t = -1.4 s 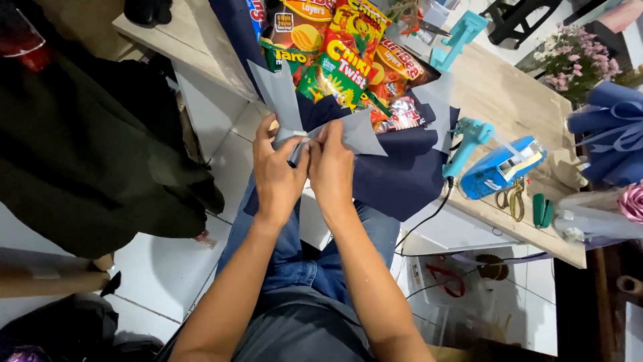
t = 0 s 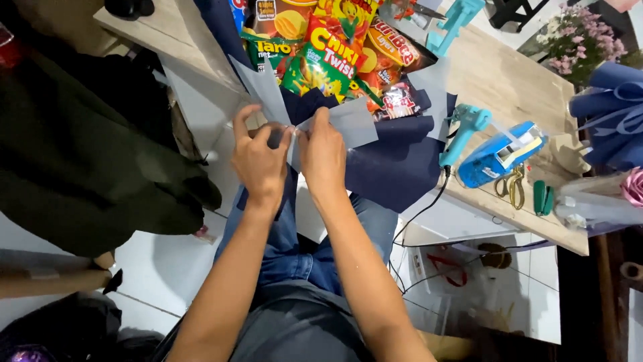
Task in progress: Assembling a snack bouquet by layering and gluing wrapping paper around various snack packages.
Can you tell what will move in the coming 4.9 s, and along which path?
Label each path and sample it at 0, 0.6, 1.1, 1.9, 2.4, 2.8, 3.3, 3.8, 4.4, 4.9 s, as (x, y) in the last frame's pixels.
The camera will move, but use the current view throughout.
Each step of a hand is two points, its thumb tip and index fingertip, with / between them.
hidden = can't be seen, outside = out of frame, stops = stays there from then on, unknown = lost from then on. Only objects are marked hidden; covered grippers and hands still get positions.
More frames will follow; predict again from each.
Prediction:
folded gray wrapping paper: (348, 124) (346, 122) (327, 138) (328, 140) (338, 128) (333, 135) (342, 128) (349, 126) (336, 128) (324, 137)
left hand: (293, 122)/(281, 132) (304, 140)/(285, 127) (310, 151)/(280, 127) (307, 145)/(271, 125) (308, 153)/(272, 124) (297, 142)/(273, 126) (283, 137)/(265, 117) (303, 145)/(268, 117) (313, 142)/(293, 136) (310, 148)/(291, 139)
right hand: (300, 132)/(313, 130) (310, 139)/(324, 146) (312, 161)/(317, 161) (335, 164)/(352, 151) (375, 119)/(379, 117) (339, 155)/(341, 153) (303, 137)/(298, 137) (308, 136)/(291, 132) (318, 148)/(318, 148) (312, 150)/(312, 148)

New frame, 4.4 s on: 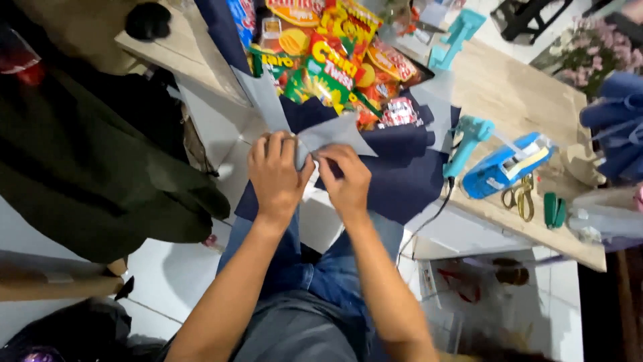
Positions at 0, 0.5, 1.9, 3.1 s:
folded gray wrapping paper: (334, 135) (325, 145) (330, 140) (334, 135)
right hand: (317, 155)/(316, 154) (313, 158)/(314, 156) (363, 144)/(371, 130) (357, 110)/(362, 121)

